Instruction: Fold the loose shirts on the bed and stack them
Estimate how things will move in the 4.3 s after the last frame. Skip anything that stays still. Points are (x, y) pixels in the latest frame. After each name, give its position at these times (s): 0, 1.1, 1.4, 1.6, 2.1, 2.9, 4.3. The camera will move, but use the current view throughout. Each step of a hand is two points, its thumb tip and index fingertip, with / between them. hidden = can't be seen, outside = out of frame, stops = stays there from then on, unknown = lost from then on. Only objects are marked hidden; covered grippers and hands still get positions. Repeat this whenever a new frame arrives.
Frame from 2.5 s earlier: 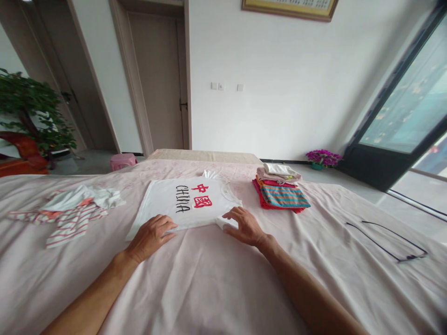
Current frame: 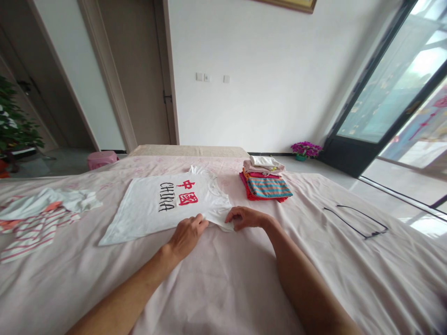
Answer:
left hand: (201, 226)/(204, 228) (202, 235)/(214, 229) (225, 236)/(229, 234) (224, 233)/(227, 237) (227, 246)/(231, 248) (135, 222)/(128, 214) (140, 206)/(136, 197)
right hand: (236, 230)/(226, 224) (231, 233)/(224, 231) (231, 204)/(227, 200) (229, 208)/(226, 200) (216, 220)/(212, 205) (204, 242)/(195, 221) (187, 175)/(188, 171)

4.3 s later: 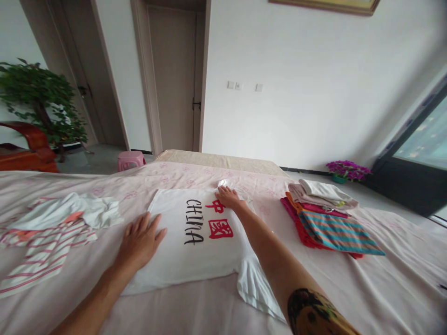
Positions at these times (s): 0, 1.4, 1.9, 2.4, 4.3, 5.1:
white T-shirt with CHINA print: (198, 233) (198, 233) (198, 233) (198, 233) (202, 232) (203, 214)
left hand: (162, 231)/(159, 217) (161, 231)/(159, 217) (152, 241)/(151, 224) (139, 258)/(141, 237) (126, 273)/(132, 265) (150, 215)/(148, 214)
right hand: (217, 194)/(217, 188) (234, 237)/(233, 220) (262, 240)/(264, 224) (271, 246)/(271, 231) (278, 267)/(268, 264) (249, 200)/(248, 206)

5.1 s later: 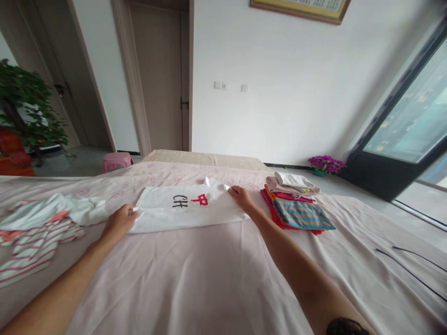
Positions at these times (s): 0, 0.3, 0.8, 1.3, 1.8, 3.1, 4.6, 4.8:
white T-shirt with CHINA print: (189, 207) (188, 207) (187, 207) (196, 221) stops
left hand: (137, 211)/(136, 210) (139, 209)/(131, 207) (140, 216)/(130, 222) unknown
right hand: (229, 192)/(230, 197) (232, 197)/(231, 197) (236, 211)/(242, 213) (260, 227)/(263, 230) (237, 222)/(239, 211) (235, 226)/(233, 210) unknown

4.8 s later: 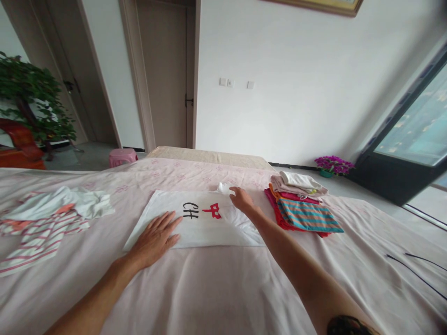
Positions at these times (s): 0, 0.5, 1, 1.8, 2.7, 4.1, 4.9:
white T-shirt with CHINA print: (196, 219) (194, 220) (197, 224) (199, 227) (202, 227) (199, 229) (197, 229)
left hand: (178, 236)/(181, 219) (178, 235)/(183, 218) (173, 228)/(177, 215) (150, 204)/(152, 203) (188, 223)/(197, 223) (233, 240)/(244, 228) (229, 232)/(238, 229)
right hand: (233, 196)/(231, 189) (231, 191)/(232, 187) (236, 212)/(232, 208) (251, 219)/(250, 218) (261, 213)/(253, 210) (256, 203)/(253, 201) (259, 204)/(255, 199)

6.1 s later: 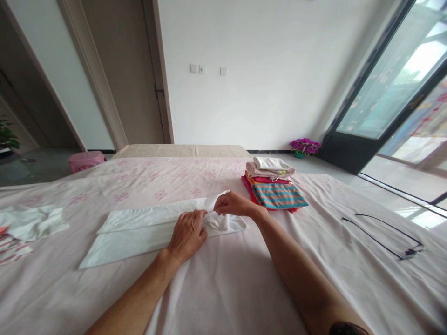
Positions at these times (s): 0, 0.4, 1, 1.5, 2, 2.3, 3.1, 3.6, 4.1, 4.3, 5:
left hand: (202, 227)/(208, 216) (200, 227)/(209, 212) (207, 227)/(211, 226) (204, 224)/(208, 217) (200, 220)/(203, 221) (199, 221)/(202, 222) (195, 221)/(203, 221) (197, 219)/(203, 221) stops
right hand: (218, 210)/(215, 211) (226, 227)/(223, 233) (228, 216)/(222, 220) (213, 208)/(215, 196) (209, 208)/(210, 194) (209, 211)/(213, 196) unknown

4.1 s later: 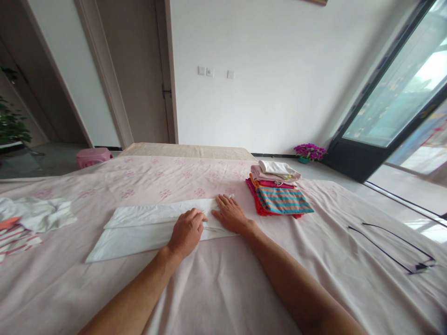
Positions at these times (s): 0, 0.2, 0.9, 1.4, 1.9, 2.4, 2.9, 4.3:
left hand: (200, 221)/(207, 222) (200, 221)/(207, 222) (202, 219)/(207, 223) (200, 220)/(207, 222) (201, 222)/(207, 222) (202, 220)/(205, 222) (203, 218)/(202, 208) (134, 211)/(127, 203)

